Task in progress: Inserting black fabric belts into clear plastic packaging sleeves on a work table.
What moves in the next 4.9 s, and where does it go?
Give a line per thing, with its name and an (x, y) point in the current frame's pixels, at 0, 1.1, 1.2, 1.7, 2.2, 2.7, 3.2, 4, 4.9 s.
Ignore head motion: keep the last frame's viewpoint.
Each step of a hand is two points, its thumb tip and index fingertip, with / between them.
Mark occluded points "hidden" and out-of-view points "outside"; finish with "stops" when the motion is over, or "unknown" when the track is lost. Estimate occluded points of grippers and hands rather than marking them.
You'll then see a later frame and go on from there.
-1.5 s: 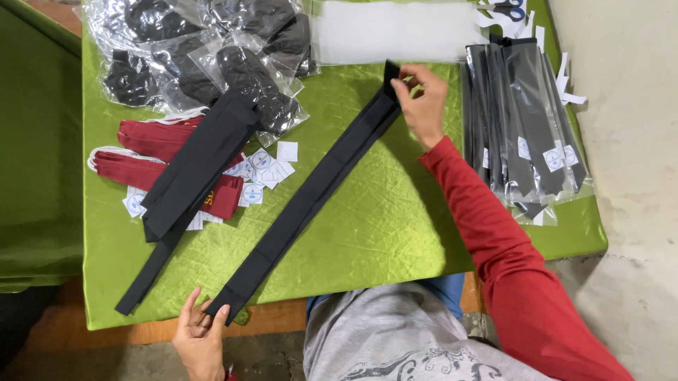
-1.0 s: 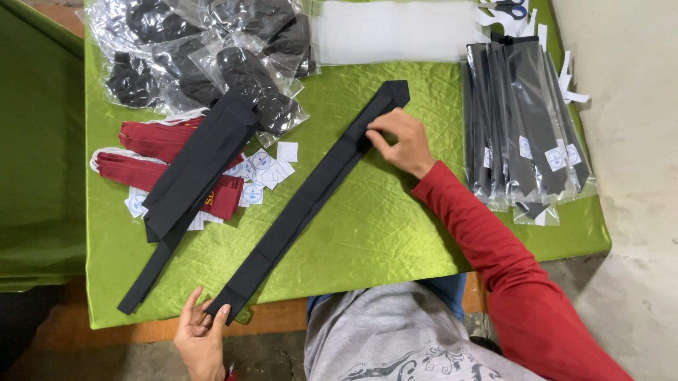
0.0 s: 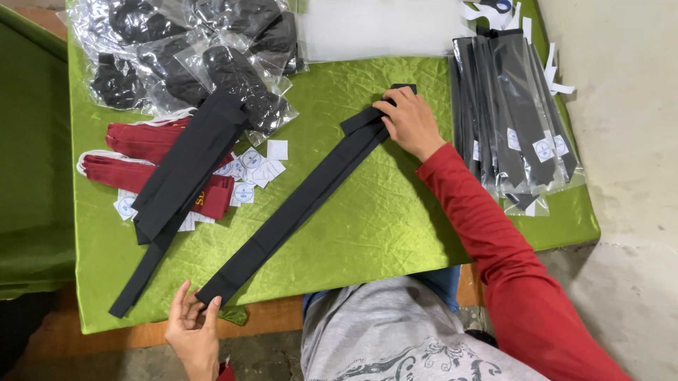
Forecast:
black fabric necktie: (305, 197) (303, 197) (303, 196) (303, 197) (312, 194) (337, 159) (361, 138) stops
left hand: (219, 304)/(190, 282) (212, 309)/(182, 288) (212, 308)/(181, 287) (210, 309)/(176, 291) (218, 292)/(164, 272) (321, 226)/(295, 196) (348, 204)/(339, 176) (359, 194)/(345, 162) (347, 193)/(335, 169)
right hand: (384, 117)/(377, 105) (367, 136)/(359, 114) (367, 135)/(359, 115) (360, 138)/(351, 118) (269, 304)/(244, 261) (346, 144)/(342, 152) (398, 94)/(397, 102) (357, 149)/(352, 127) (393, 96)/(401, 97)

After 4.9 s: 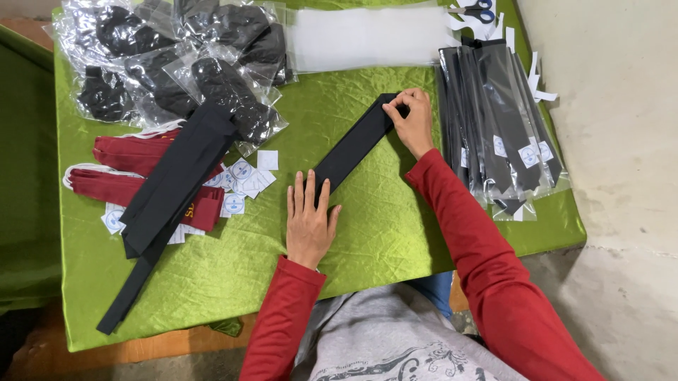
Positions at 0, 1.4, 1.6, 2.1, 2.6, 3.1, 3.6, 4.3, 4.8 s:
black fabric necktie: (352, 148) (347, 151) (346, 151) (354, 159) (354, 188) (358, 191) stops
left hand: (339, 204)/(326, 181) (314, 193)/(310, 189) (316, 188)/(291, 169) (335, 227)/(338, 232) (342, 201)/(329, 179) (346, 180)/(336, 160) (375, 249)/(382, 225) (399, 267)/(383, 222) (400, 267)/(384, 222)
right hand: (383, 107)/(390, 109) (376, 116)/(373, 93) (385, 113)/(377, 96) (402, 116)/(409, 116) (385, 164)/(383, 145) (375, 163)/(376, 143) (358, 237)/(347, 222) (361, 121)/(362, 95) (337, 181)/(325, 157)

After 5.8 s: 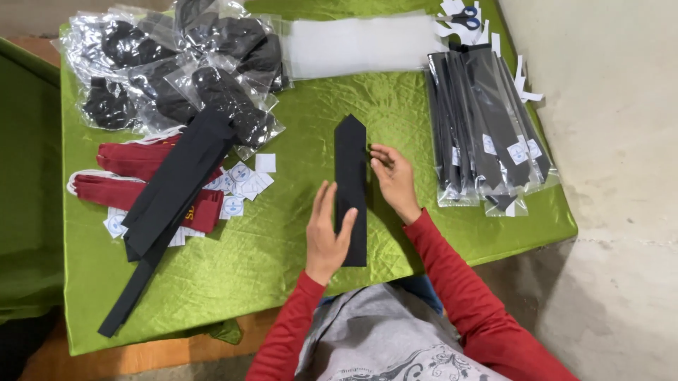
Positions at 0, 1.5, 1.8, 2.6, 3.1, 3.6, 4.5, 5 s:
black fabric necktie: (351, 192) (409, 159) (371, 167) (367, 176) stops
left hand: (352, 207)/(335, 181) (409, 281)/(413, 279) (382, 235)/(378, 219) (400, 249)/(386, 213) (410, 248)/(385, 208) (407, 275)/(384, 231) (402, 233)/(390, 201) (396, 235)/(385, 217)
right hand: (374, 162)/(374, 145) (415, 123)/(418, 115) (369, 126)/(368, 123) (349, 208)/(345, 180) (337, 143)/(339, 115) (336, 133)/(341, 103) (365, 102)/(366, 83) (347, 191)/(342, 163)

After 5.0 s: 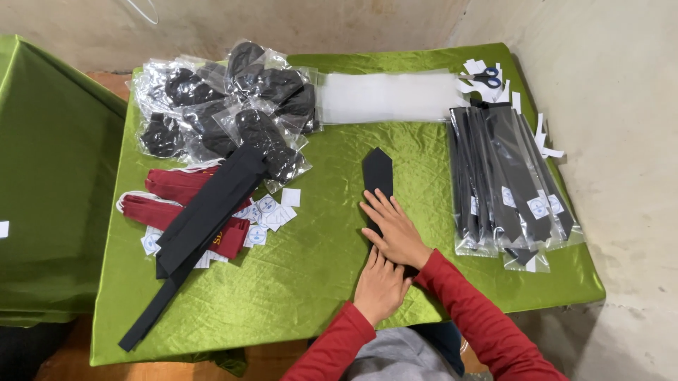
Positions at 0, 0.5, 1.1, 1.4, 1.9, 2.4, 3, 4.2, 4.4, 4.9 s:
black fabric necktie: (381, 212) (381, 212) (381, 212) (381, 212) (381, 222) (376, 226) (368, 229) stops
clear plastic sleeve: hidden hidden hidden hidden hidden hidden hidden hidden (383, 99) (405, 77)
left hand: (410, 278)/(401, 259) (415, 273)/(402, 242) (415, 274)/(402, 242) (401, 261)/(387, 234) (381, 248)/(368, 225) (376, 252)/(364, 229) (373, 267)/(365, 242) (323, 240)/(323, 231) stops
right hand: (365, 230)/(361, 203) (370, 200)/(373, 174) (372, 186)/(377, 159) (391, 201)/(391, 180) (384, 232)/(392, 206) (379, 241)/(387, 213) (371, 251)/(377, 221) (395, 121)/(392, 108) (393, 118)/(394, 114) (420, 74)/(412, 80)

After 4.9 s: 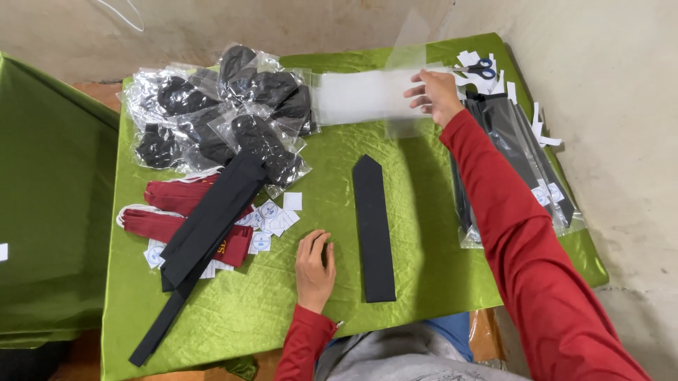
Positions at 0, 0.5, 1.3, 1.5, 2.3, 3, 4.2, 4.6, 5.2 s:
clear plastic sleeve: (407, 76) (376, 125) (357, 112) (352, 110) (347, 112) (353, 112) (357, 119) (361, 119) (363, 117)
left hand: (331, 246)/(329, 235) (358, 167)/(360, 166) (352, 158)/(343, 150) (352, 157)/(341, 148) (366, 163)/(329, 141) (342, 157)/(341, 156) (344, 159)/(342, 156) (346, 161)/(343, 159) (349, 162)/(345, 160)
right hand: (422, 73)/(413, 80) (389, 119)/(381, 115) (367, 166)/(370, 151) (367, 167)/(368, 154) (371, 150)/(377, 150) (378, 168)/(387, 160) (376, 185)/(387, 171) (369, 182)/(381, 178) (376, 168)/(387, 168)

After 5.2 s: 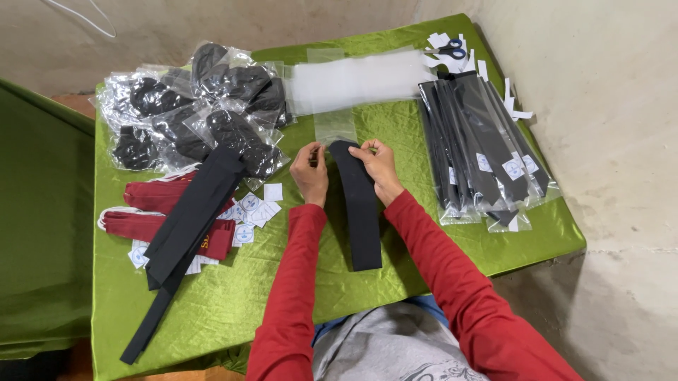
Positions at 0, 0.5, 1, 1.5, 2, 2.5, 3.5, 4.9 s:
black fabric necktie: (360, 202) (357, 202) (360, 199) (356, 199) (355, 205) (356, 202) (347, 191) (348, 178)
clear plastic sleeve: (332, 99) (323, 100) (326, 100) (316, 102) (315, 113) (334, 123) (336, 149) (344, 166)
left hand: (323, 146)/(319, 144) (325, 148)/(321, 142) (326, 153)/(312, 130) (327, 158)/(318, 130) (347, 167)/(321, 157) (340, 176)/(315, 163) (376, 257)/(358, 227) (364, 240)/(358, 226)
right hand: (351, 150)/(362, 148) (348, 151)/(353, 139) (348, 148)/(352, 138) (343, 148)/(358, 125) (346, 149)/(350, 140) (357, 159)/(353, 156) (372, 203)/(362, 198) (374, 235)/(368, 226)

